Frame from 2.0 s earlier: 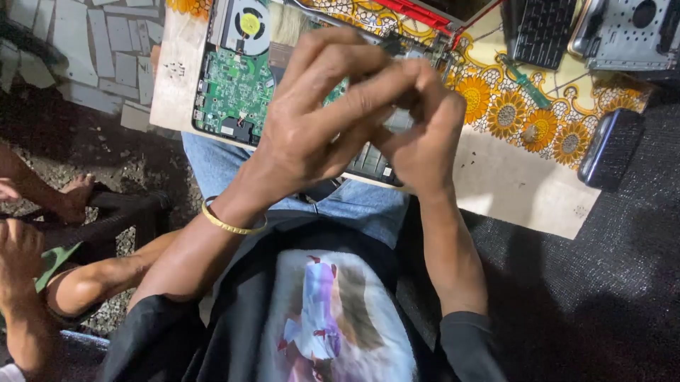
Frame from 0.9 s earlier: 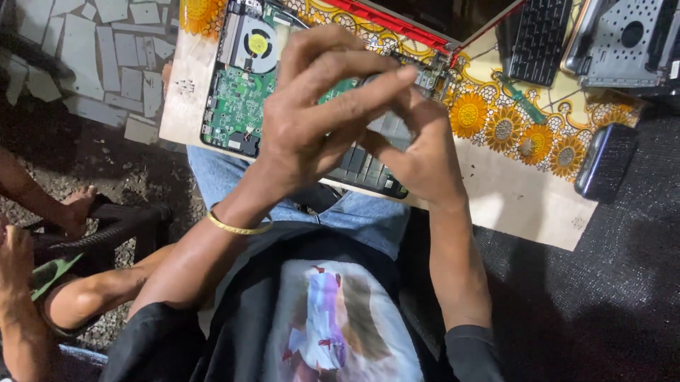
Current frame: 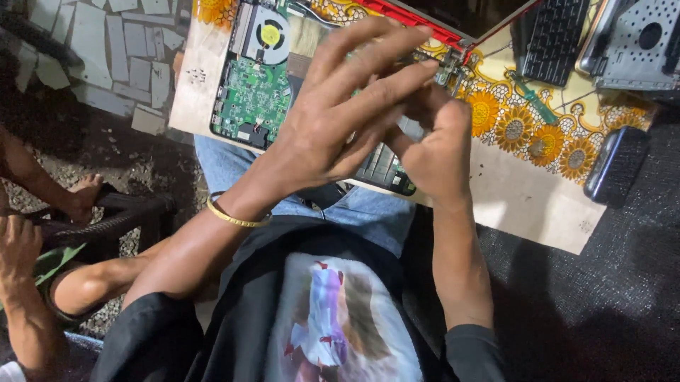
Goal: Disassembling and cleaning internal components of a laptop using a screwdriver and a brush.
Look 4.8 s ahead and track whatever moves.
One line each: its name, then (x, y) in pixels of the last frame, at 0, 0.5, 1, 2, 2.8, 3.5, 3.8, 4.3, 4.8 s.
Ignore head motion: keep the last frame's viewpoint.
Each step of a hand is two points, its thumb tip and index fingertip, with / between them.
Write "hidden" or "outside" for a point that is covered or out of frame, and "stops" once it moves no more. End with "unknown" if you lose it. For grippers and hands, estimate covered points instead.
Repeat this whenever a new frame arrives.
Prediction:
blue-handled screwdriver: hidden hidden hidden hidden hidden (187, 154) (198, 144) (265, 174) (280, 169)
left hand: (394, 112)/(430, 67) (391, 91)/(423, 47) (401, 112)/(447, 64) (396, 102)/(425, 60) (400, 100)/(414, 54) (138, 109)/(126, 95) (155, 108)/(133, 96) (252, 182)/(141, 142) (285, 176)/(177, 134)
right hand: (370, 117)/(380, 86) (372, 114)/(378, 99) (370, 115)/(388, 61) (375, 113)/(387, 79) (370, 105)/(396, 77) (460, 171)/(468, 167) (469, 165)/(469, 163) (403, 155)/(390, 165) (391, 158)/(384, 174)

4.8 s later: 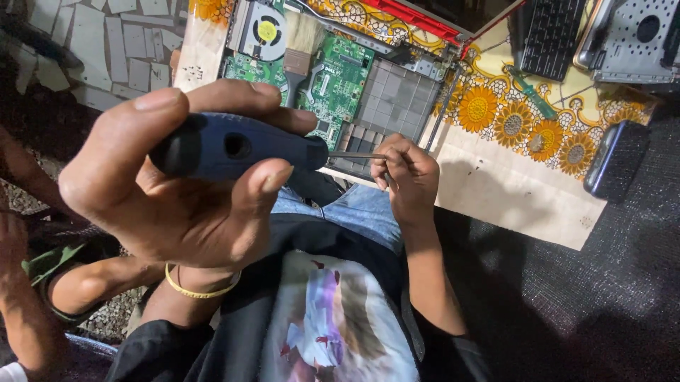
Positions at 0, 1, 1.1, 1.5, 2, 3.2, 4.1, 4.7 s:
blue-handled screwdriver: (271, 150) (282, 150) (266, 149) (252, 142) (256, 145) (230, 73) outside outside
tiny screw: (386, 157) (385, 149) (386, 149) (381, 151) (383, 150) (352, 58) hidden hidden
left hand: (278, 159)/(164, 110) (284, 168)/(190, 136) (260, 162)/(152, 122) (250, 171)/(134, 105) (251, 180)/(138, 116) (249, 99)/(118, 47) outside outside
right hand: (388, 151)/(381, 167) (390, 144)/(381, 159) (391, 142)/(382, 157) (384, 140)/(378, 157) (385, 138)/(384, 156) (386, 108)/(358, 101) (343, 120)/(336, 122) (344, 104)/(340, 114)

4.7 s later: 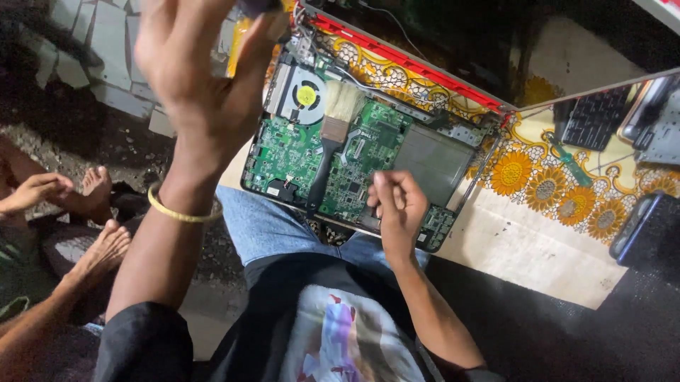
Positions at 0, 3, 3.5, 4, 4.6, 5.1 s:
blue-handled screwdriver: (263, 8) hidden hidden hidden (47, 65) (121, 145)
black-handled paintbrush: (331, 139) (331, 139) (331, 139) (331, 139) (334, 144) (533, 163)
right hand: (378, 177)/(373, 184) (298, 21)/outside (286, 39)/outside outside/(302, 5) (340, 165)/(328, 167) (505, 175)/(509, 165)

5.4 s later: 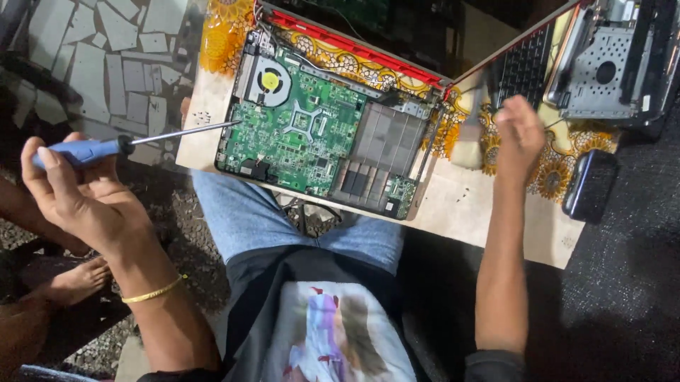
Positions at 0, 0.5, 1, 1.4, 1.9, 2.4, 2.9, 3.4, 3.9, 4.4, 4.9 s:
blue-handled screwdriver: (124, 145) (139, 148) (181, 136) (168, 144) (231, 147) (233, 149) (247, 155) (191, 163) (139, 161) (160, 165) (185, 160)
tiny screw: hidden hidden hidden hidden (367, 143) (371, 162) (368, 158) (306, 151) (258, 154) (219, 156) hidden
left hand: (44, 155)/(34, 145) (67, 144)/(65, 137) (113, 127)/(112, 123) (96, 138)/(89, 131) (185, 166)/(123, 129) (176, 155)/(126, 117) (208, 173)/(159, 127) (185, 165)/(94, 136) (152, 161)/(71, 136) (176, 173)/(122, 143) (188, 162)/(187, 142)
right hand: (499, 113)/(511, 97) (480, 188)/(485, 186) (466, 193)/(467, 191) (473, 187)/(473, 182) (373, 148)/(365, 148) (376, 148)/(371, 162) (374, 150)/(368, 161) (348, 152)/(324, 164) (331, 159)/(323, 168) (330, 159)/(323, 167) (209, 177)/(183, 130)

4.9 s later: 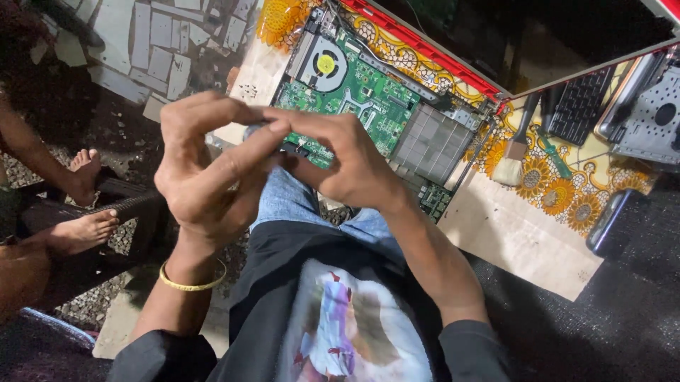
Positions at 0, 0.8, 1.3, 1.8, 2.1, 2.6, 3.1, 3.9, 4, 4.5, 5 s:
blue-handled screwdriver: (258, 136) (261, 107) (262, 117) (276, 114) (277, 113) (279, 109) (278, 110) (281, 93) hidden hidden hidden
left hand: (263, 139)/(271, 119) (273, 118)/(271, 94) (283, 131)/(279, 89) (286, 138)/(281, 87) (284, 137)/(291, 92) (274, 120)/(283, 85) (293, 121)/(292, 100) (292, 141)/(292, 89) (302, 136)/(296, 98) (289, 139)/(286, 94) (266, 124)/(284, 90)
right hand: (274, 157)/(258, 103) (258, 142)/(251, 92) (260, 143)/(261, 103) (264, 144)/(265, 111) (275, 155)/(267, 116) (274, 136)/(271, 107) (276, 130)/(266, 96) (280, 146)/(272, 112) (273, 124)/(266, 106) (275, 145)/(261, 105) (274, 141)/(265, 109)

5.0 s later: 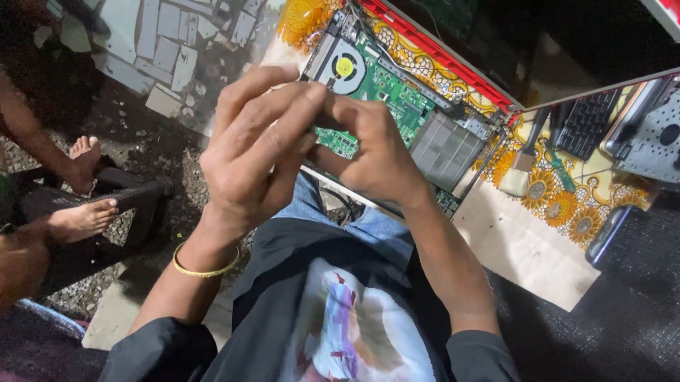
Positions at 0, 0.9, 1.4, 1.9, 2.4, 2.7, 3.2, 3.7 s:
blue-handled screwdriver: hidden (188, 126) (214, 129) (337, 150) (331, 144) (341, 145) (370, 166) (313, 1)
left hand: (301, 127)/(322, 94) (157, 118)/(121, 112) (181, 113)/(134, 100) (306, 144)/(236, 88) (307, 143)/(223, 88) (318, 146)/(239, 94) (358, 187)/(316, 163) outside
right hand: (299, 143)/(294, 110) (513, 207)/(517, 203) (489, 226)/(496, 225) (443, 179)/(432, 181) (423, 171)/(411, 178) (425, 168)/(410, 172) (420, 152)/(406, 163) (374, 133)/(372, 121)

